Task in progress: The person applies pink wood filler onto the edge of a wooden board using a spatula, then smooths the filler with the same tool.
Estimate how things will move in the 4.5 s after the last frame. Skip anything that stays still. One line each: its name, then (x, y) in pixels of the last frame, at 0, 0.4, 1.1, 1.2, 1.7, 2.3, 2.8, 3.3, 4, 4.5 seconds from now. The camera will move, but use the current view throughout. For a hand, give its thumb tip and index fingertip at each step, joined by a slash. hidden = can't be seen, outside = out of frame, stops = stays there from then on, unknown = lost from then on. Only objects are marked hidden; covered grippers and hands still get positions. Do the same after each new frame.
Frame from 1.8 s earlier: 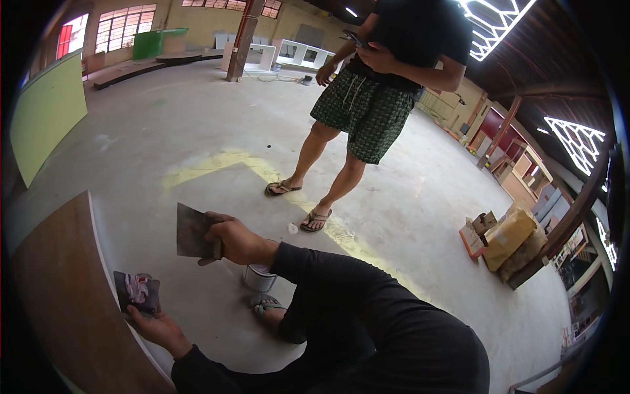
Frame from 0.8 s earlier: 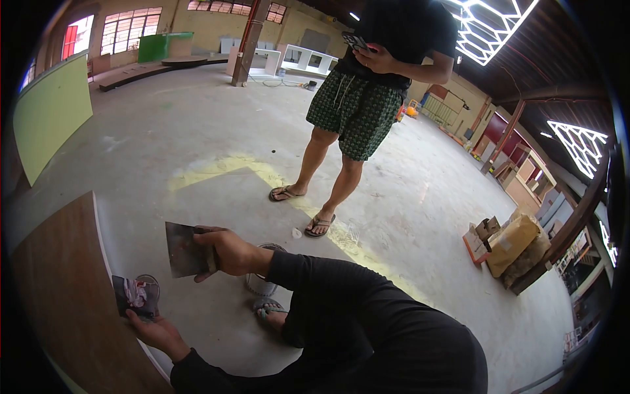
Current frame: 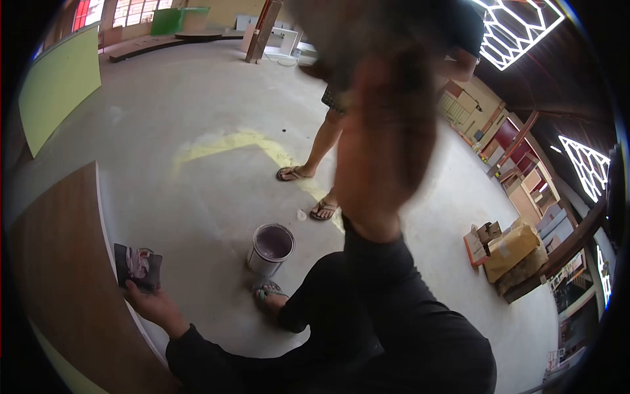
metal putty scraper: (138, 267) (137, 266) (136, 267) (136, 268) (137, 268) (127, 288) (145, 289) (145, 277) (142, 279) (147, 284)
metal putty scraper: (340, 34) (215, 191) (207, 233) (207, 233) (187, 232) (166, 285) (163, 269) (162, 252) (158, 258) (157, 259)
left hand: (129, 281)/(120, 274) (124, 281)/(118, 270) (123, 280)/(117, 272) (123, 281)/(118, 273) (125, 286)/(125, 275) (120, 299)/(120, 292) (137, 291)/(136, 283) (136, 284)/(130, 274) (130, 291)/(127, 280) (136, 286)/(134, 275)
right hand: (366, 69)/(368, 16) (227, 183)/(215, 176) (216, 214)/(202, 216) (216, 215)/(202, 217) (199, 217)/(192, 225) (170, 278)/(169, 276) (166, 263)/(166, 264) (170, 258)/(167, 252) (184, 262)/(158, 262) (178, 268)/(157, 271)

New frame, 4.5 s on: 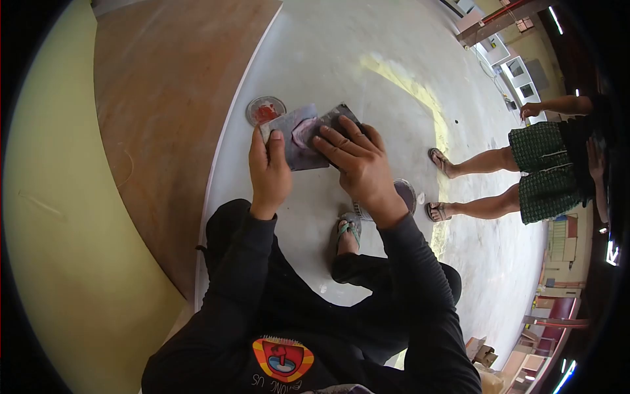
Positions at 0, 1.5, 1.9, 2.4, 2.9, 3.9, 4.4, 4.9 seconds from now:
metal putty scraper: (293, 138) (294, 135) (294, 137) (286, 132) (286, 132) (285, 135) (293, 136) (285, 124)
metal putty scraper: (332, 128) (337, 145) (351, 130) (338, 141) (326, 151) (335, 133) (326, 131) (333, 160)
left hand: (280, 130)/(285, 118) (267, 126)/(275, 113) (275, 126)/(280, 116) (254, 130)/(262, 119) (268, 138)/(266, 119) (264, 130)/(270, 123) (273, 126)/(284, 116) (263, 129)/(265, 117)
right hand: (344, 154)/(321, 138) (351, 168)/(338, 143) (353, 164)/(327, 151) (352, 167)/(344, 143) (339, 149)/(335, 146) (352, 165)/(328, 146) (349, 165)/(322, 142) (350, 163)/(344, 152)

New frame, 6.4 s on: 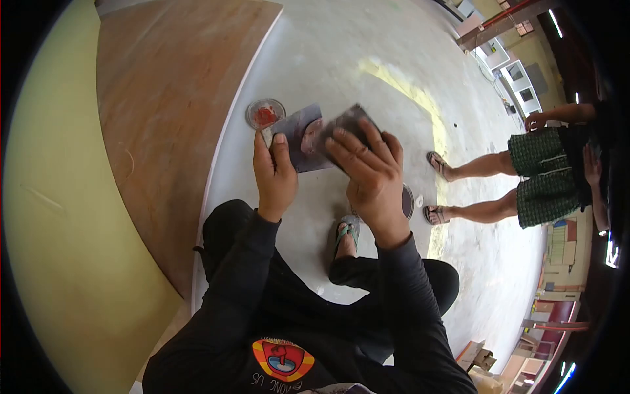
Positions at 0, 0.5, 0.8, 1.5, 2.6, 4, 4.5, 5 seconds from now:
metal putty scraper: (298, 139) (292, 136) (279, 132) (301, 154) (288, 138) (294, 164) (279, 136) (273, 143)
metal putty scraper: (348, 133) (334, 153) (326, 164) (362, 142) (339, 136) (340, 137) (326, 125) (341, 131)
left hand: (279, 132)/(284, 124) (260, 133)/(270, 123) (256, 136)/(259, 127) (273, 151)/(281, 140) (269, 132)/(273, 126) (280, 154)/(279, 141) (256, 133)/(261, 125) (247, 142)/(255, 134)
right hand: (352, 162)/(328, 142) (360, 168)/(350, 144) (344, 169)/(340, 163) (376, 161)/(375, 140) (355, 163)/(327, 144) (364, 136)/(353, 135) (335, 142)/(340, 120) (354, 138)/(351, 119)

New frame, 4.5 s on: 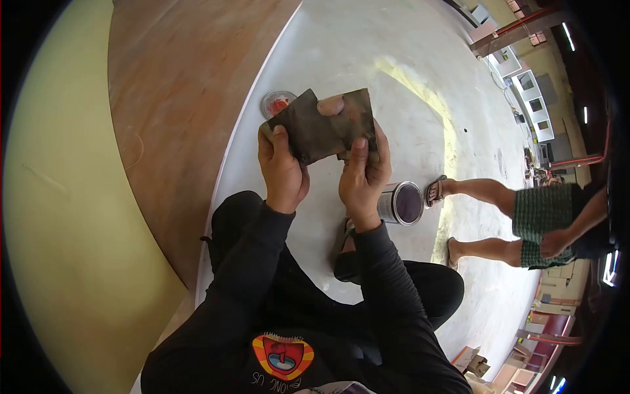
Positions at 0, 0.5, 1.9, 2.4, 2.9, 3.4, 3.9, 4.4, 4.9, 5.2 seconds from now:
metal putty scraper: (301, 129) (295, 136) (307, 138) (308, 129) (321, 139) (316, 137) (312, 135) (324, 145) (325, 144) (311, 144)
metal putty scraper: (350, 121) (364, 129) (339, 128) (348, 162) (369, 130) (354, 160) (346, 162) (363, 145) (389, 146) (362, 136)
left hand: (278, 124)/(283, 116) (268, 133)/(276, 126) (285, 128)/(294, 117) (289, 132)/(291, 123) (295, 129)/(305, 118) (289, 130)/(297, 119) (291, 139)/(292, 127) (298, 139)/(307, 132) (300, 140)/(308, 133) (294, 141)/(297, 133)
right hand: (359, 139)/(364, 117) (378, 137)/(375, 117) (357, 163)/(332, 142) (371, 158)/(360, 160) (381, 156)/(380, 138) (356, 171)/(353, 148) (367, 157)/(354, 157) (374, 164)/(378, 144) (401, 161)/(400, 143) (373, 153)/(371, 133)

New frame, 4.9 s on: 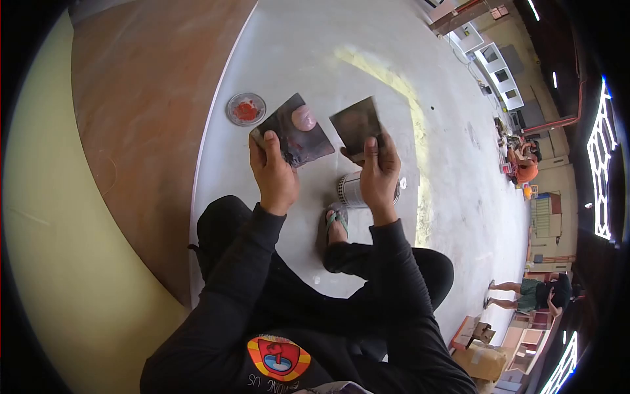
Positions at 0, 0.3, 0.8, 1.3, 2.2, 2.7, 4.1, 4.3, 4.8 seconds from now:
metal putty scraper: (294, 132) (281, 135) (208, 134) (161, 128) (169, 133) (113, 169) (172, 156) (185, 158) (177, 149)
metal putty scraper: (357, 126) (330, 120) (310, 96) (234, 64) (221, 136) (213, 157) (219, 132) (218, 144) (220, 132)
left hand: (270, 131)/(277, 124) (264, 134)/(267, 126) (179, 147)/(185, 129) (130, 145)/(141, 123) (147, 142)/(140, 131) (96, 192)/(102, 165) (148, 169)/(157, 154) (169, 162)/(177, 147) (160, 152)/(159, 143)
right hand: (371, 138)/(367, 122) (342, 134)/(338, 116) (324, 99)/(317, 83) (243, 71)/(230, 54) (245, 143)/(221, 141) (220, 166)/(211, 150) (228, 145)/(215, 123) (234, 155)/(217, 137) (240, 144)/(223, 138)

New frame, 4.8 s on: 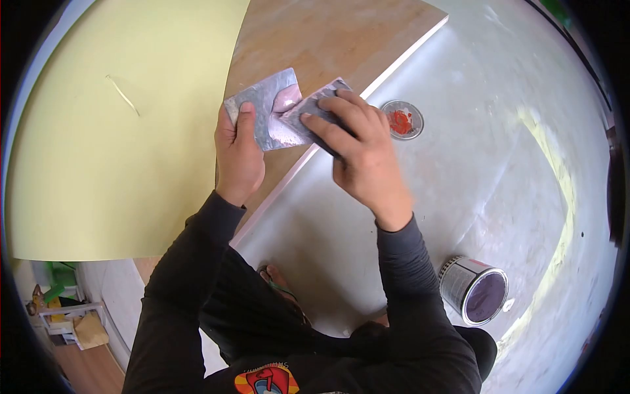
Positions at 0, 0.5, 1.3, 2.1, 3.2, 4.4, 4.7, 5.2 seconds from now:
metal putty scraper: (269, 110) (221, 97) (233, 100) (269, 98) (219, 100) (276, 112) (282, 116) (264, 102)
metal putty scraper: (317, 113) (345, 141) (312, 165) (333, 115) (331, 132) (344, 118) (318, 113) (329, 103)
left hand: (244, 103)/(253, 95) (193, 96)/(203, 86) (205, 97)/(220, 85) (240, 90)/(250, 84) (192, 96)/(195, 90) (248, 106)/(260, 98) (262, 113)/(273, 103) (238, 94)/(247, 88)
right hand: (341, 141)/(313, 121) (345, 153)/(345, 133) (316, 178)/(308, 160) (358, 140)/(336, 114) (328, 145)/(333, 130) (344, 138)/(344, 108) (330, 135)/(320, 101) (336, 140)/(329, 112)

